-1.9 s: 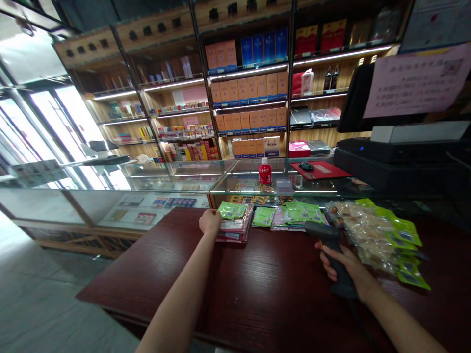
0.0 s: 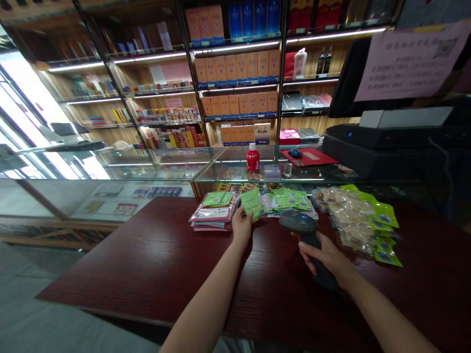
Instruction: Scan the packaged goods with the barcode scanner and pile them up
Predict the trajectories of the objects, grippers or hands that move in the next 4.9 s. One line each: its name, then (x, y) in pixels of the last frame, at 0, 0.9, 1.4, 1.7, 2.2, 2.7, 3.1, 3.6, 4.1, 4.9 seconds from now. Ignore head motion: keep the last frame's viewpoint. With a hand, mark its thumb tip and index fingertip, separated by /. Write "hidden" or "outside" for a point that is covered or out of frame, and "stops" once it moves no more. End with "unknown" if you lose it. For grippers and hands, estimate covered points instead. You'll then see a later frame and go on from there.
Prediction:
black handheld barcode scanner: (307, 239) (307, 239) (312, 237) (314, 235) (316, 236) (316, 237) (314, 236) (315, 235) (316, 234) (307, 244)
green snack packet: (252, 203) (251, 203) (252, 204) (261, 208) (231, 193) (208, 206) (207, 203) (207, 208) stops
silver-white snack packet: hidden hidden hidden (247, 206) (247, 206) (247, 206) (247, 206) (252, 201) (254, 204) (260, 207)
left hand: (255, 212)/(252, 209) (254, 213)/(253, 210) (253, 213)/(252, 210) (257, 216)/(256, 216) (228, 199)/(227, 201) (197, 212)/(196, 211) (221, 203)/(221, 198) (254, 207)/(250, 206) (258, 217)/(247, 201) (255, 208)/(254, 208)
right hand: (297, 242)/(295, 238) (297, 243)/(299, 244) (301, 238)/(300, 236) (303, 234)/(304, 234) (305, 233)/(305, 233) (304, 234)/(303, 234) (303, 235)/(303, 234) (304, 232)/(304, 232) (304, 233)/(304, 233) (297, 251)/(297, 246)

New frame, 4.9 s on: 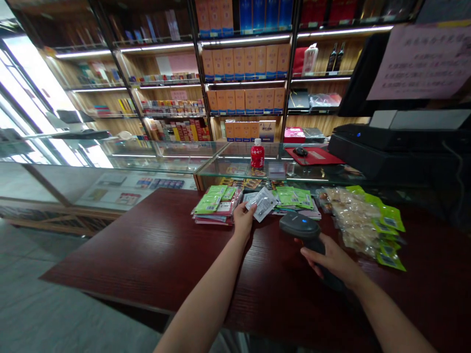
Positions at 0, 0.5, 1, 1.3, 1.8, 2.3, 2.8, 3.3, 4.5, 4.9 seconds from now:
black handheld barcode scanner: (309, 242) (309, 244) (312, 238) (320, 234) (320, 236) (318, 235) stops
silver-white snack packet: (263, 203) (262, 204) (265, 203) (264, 202) (216, 188) stops
left hand: (258, 204)/(256, 204) (258, 205)/(257, 205) (260, 205)/(256, 206) (259, 203)/(255, 204) (214, 192)/(213, 192) (210, 190)/(205, 188) (213, 193)/(208, 192) (253, 203)/(252, 200) (257, 207)/(253, 208) (262, 210)/(250, 206)
right hand: (299, 248)/(299, 243) (298, 251)/(299, 248) (302, 242)/(301, 239) (309, 232)/(308, 232) stops

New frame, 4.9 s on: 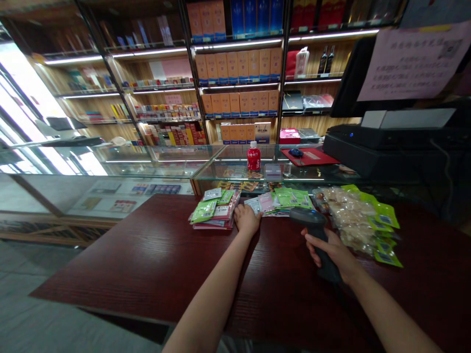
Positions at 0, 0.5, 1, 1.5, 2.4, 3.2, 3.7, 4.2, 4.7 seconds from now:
black handheld barcode scanner: (314, 234) (315, 235) (315, 234) (315, 235) (307, 246) (317, 235) stops
silver-white snack packet: (252, 205) (255, 206) (250, 197) (256, 198) (259, 203) (250, 195) (215, 202) (221, 207) (222, 207)
left hand: (261, 213)/(248, 209) (252, 213)/(255, 213) (243, 194)/(248, 197) (255, 203)/(244, 195) (255, 206)/(255, 201) (246, 198)/(244, 197) (217, 202)/(215, 201) (216, 209)/(210, 207) (222, 203)/(216, 196)
right hand: (304, 234)/(305, 234) (304, 234)/(304, 233) (304, 234)/(304, 233) (305, 233)/(304, 233) (298, 255)/(298, 251) (305, 238)/(304, 236) stops

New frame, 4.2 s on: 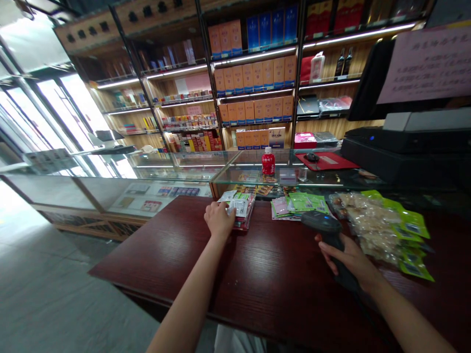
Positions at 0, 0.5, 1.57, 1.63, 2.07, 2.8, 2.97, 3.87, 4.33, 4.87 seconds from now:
black handheld barcode scanner: (330, 238) (329, 239) (344, 230) (346, 229) (346, 226) (349, 226) (355, 225) (317, 243) (315, 242) (331, 232)
green snack packet: (297, 203) (297, 203) (297, 203) (297, 203) (298, 198) (286, 198) (279, 204) (271, 202) stops
left hand: (233, 209)/(228, 207) (238, 204)/(233, 197) (286, 207)/(285, 203) (290, 206)/(289, 203) (301, 205)/(290, 203) (284, 207)/(275, 209) (277, 212)/(268, 213) (269, 212)/(265, 213) stops
right hand: (317, 241)/(318, 238) (317, 242)/(317, 238) (329, 227)/(333, 229) (330, 225)/(335, 228) (332, 222)/(334, 224) (336, 226)/(335, 222) (343, 222)/(341, 221) (304, 244)/(307, 244) (302, 244)/(308, 247) (322, 234)/(319, 230)

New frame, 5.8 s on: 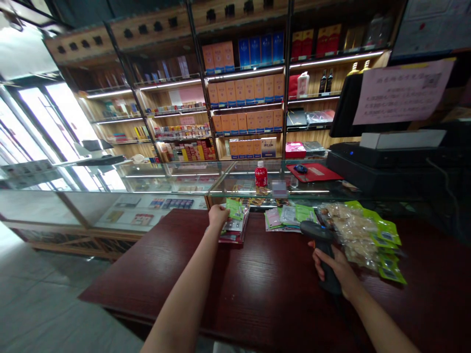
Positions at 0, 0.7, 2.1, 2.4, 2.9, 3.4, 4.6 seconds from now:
black handheld barcode scanner: (322, 247) (324, 245) (330, 243) (325, 245) (313, 255) (315, 253) (323, 255)
silver-white snack packet: (288, 213) (288, 213) (281, 214) (271, 219) (270, 222) (270, 222) (222, 217)
left hand: (232, 210)/(228, 211) (230, 209)/(227, 209) (280, 220)/(276, 218) (271, 224)/(267, 223) (265, 224)/(265, 225) (266, 224)/(263, 224) (214, 223)/(211, 222)
right hand: (313, 248)/(310, 245) (315, 248)/(312, 243) (320, 243)/(318, 239) (316, 246)/(313, 243) (305, 259)/(305, 259) (308, 256)/(306, 254) (313, 255)/(312, 253)

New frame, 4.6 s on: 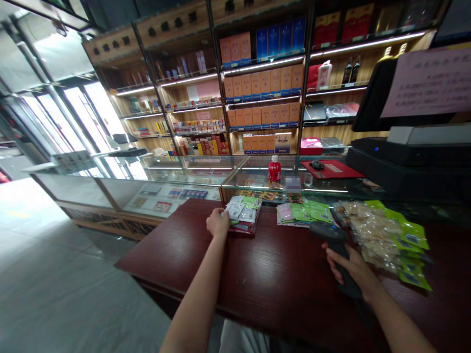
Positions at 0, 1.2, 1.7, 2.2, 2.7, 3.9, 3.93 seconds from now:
black handheld barcode scanner: (336, 249) (351, 240) (350, 238) (338, 241) (328, 247) (335, 247) (335, 247)
green snack packet: (300, 211) (300, 211) (312, 206) (289, 204) (278, 207) (253, 192) (249, 194)
left hand: (227, 211)/(224, 211) (309, 209)/(306, 208) (315, 212)/(309, 212) (284, 214)/(280, 217) (275, 216)/(274, 215) (246, 198)/(246, 198) (243, 198)/(243, 198)
right hand: (325, 249)/(325, 247) (336, 236)/(340, 238) (336, 233)/(340, 235) (327, 242)/(326, 239) (319, 249)/(320, 248) (324, 247)/(324, 245) (324, 247)/(323, 245)

